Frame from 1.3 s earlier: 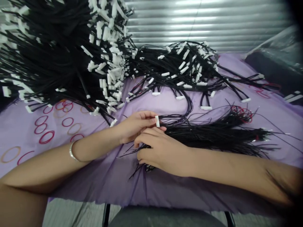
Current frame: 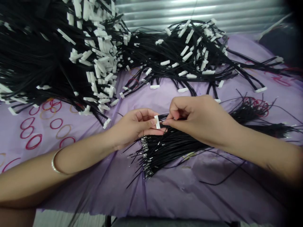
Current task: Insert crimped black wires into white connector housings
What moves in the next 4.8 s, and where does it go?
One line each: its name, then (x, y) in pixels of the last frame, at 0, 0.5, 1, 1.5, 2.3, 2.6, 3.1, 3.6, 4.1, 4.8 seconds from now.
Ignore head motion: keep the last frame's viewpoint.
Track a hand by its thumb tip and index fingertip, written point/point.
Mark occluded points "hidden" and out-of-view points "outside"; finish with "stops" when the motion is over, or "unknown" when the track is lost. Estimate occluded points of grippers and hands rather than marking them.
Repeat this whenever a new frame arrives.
crimped black wire: hidden hidden hidden hidden hidden hidden (161, 132) (178, 113) (179, 111) (170, 114)
right hand: (171, 121)/(178, 121) (166, 131)/(161, 128) (164, 147)/(160, 145) (173, 121)/(172, 124) (166, 123)/(167, 126) (156, 147)/(157, 150) (165, 132)/(157, 134) (184, 115)/(183, 117) (185, 108)/(189, 111) (173, 113)/(173, 116)

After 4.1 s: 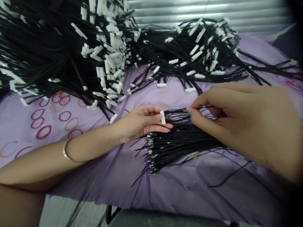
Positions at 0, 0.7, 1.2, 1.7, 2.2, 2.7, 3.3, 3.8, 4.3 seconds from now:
white connector with black wires: (170, 117) (168, 117) (167, 117) (165, 117) (165, 113) (187, 90) (245, 63) hidden hidden
crimped black wire: (188, 110) (178, 112) (175, 116) (169, 118) hidden hidden hidden hidden hidden
left hand: (164, 117)/(166, 114) (164, 118)/(167, 115) (164, 118)/(166, 116) (163, 118)/(166, 115) (177, 109)/(171, 108) (210, 149)/(185, 128) (220, 148)/(191, 107) (226, 146)/(191, 111) (260, 158)/(236, 112)
right hand: (195, 106)/(199, 110) (182, 112)/(181, 115) (181, 114)/(183, 118) (174, 119)/(172, 119) (202, 154)/(174, 119) (231, 110)/(222, 98) outside/(296, 89) unknown

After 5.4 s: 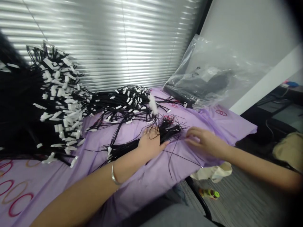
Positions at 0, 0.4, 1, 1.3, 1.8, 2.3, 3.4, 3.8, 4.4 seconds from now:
white connector with black wires: (154, 117) (133, 164) (129, 148) (162, 81) (180, 101) (138, 170) (139, 97) (157, 69) (165, 59)
right hand: (186, 141)/(184, 137) (202, 164)/(191, 152) (146, 129)/(146, 130) (171, 95)/(176, 96) (178, 103)/(178, 102) (152, 169)/(136, 147) (136, 72)/(141, 88) (154, 54)/(157, 76) (179, 34)/(168, 59)

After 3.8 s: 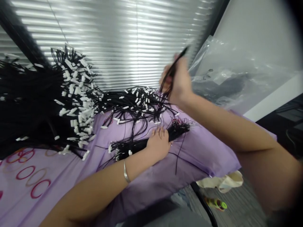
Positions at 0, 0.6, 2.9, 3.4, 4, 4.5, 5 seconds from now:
white connector with black wires: (171, 71) (180, 61) (143, 94) (126, 102) (130, 123) (117, 117) (115, 119)
left hand: (171, 141)/(165, 129) (171, 141)/(166, 130) (138, 97)/(137, 95) (108, 104)/(109, 108) (122, 128)/(124, 121) (109, 117)/(110, 111) (111, 123)/(114, 118)
right hand: (170, 56)/(170, 77) (197, 36)/(183, 61) (144, 93)/(146, 89) (158, 99)/(151, 97) (159, 117)/(150, 107) (107, 149)/(111, 148) (106, 145)/(109, 144)

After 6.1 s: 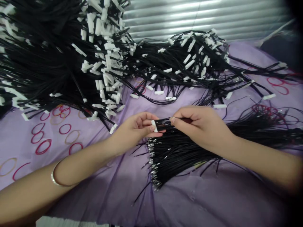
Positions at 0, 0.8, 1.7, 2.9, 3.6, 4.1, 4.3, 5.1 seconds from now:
crimped black wire: (170, 120) (164, 123) (161, 123) (161, 124) (185, 100) (177, 112) (175, 118) (165, 123)
right hand: (172, 120)/(175, 129) (167, 127)/(169, 131) (164, 126)/(163, 128) (163, 126)/(160, 129) (189, 102)/(178, 104) (177, 111)/(178, 114) (175, 118)/(176, 119) (169, 124)/(170, 127)

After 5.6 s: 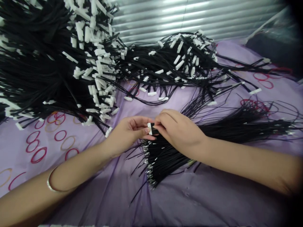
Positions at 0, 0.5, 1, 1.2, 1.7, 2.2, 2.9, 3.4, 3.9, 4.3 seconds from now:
white connector with black wires: (152, 129) (152, 129) (157, 133) (157, 134) (157, 136) (154, 129) (154, 129) (152, 113) (150, 108) (151, 109)
crimped black wire: (155, 125) (156, 126) (163, 134) (174, 118) (177, 103) (160, 125) (157, 125) hidden hidden hidden
left hand: (155, 130)/(157, 124) (156, 131)/(157, 125) (154, 136)/(161, 131) (148, 145)/(165, 144) (155, 139)/(162, 131) (154, 131)/(155, 125) (153, 130)/(155, 125) (143, 116)/(144, 109) (138, 113)/(140, 108) (140, 114)/(141, 108)
right hand: (158, 125)/(158, 127) (158, 127)/(159, 128) (166, 138)/(168, 140) (177, 121)/(180, 126) (177, 104)/(179, 108) (163, 125)/(164, 128) (160, 127)/(162, 129) (160, 137)/(154, 129) (161, 147)/(152, 146) (170, 131)/(167, 133)

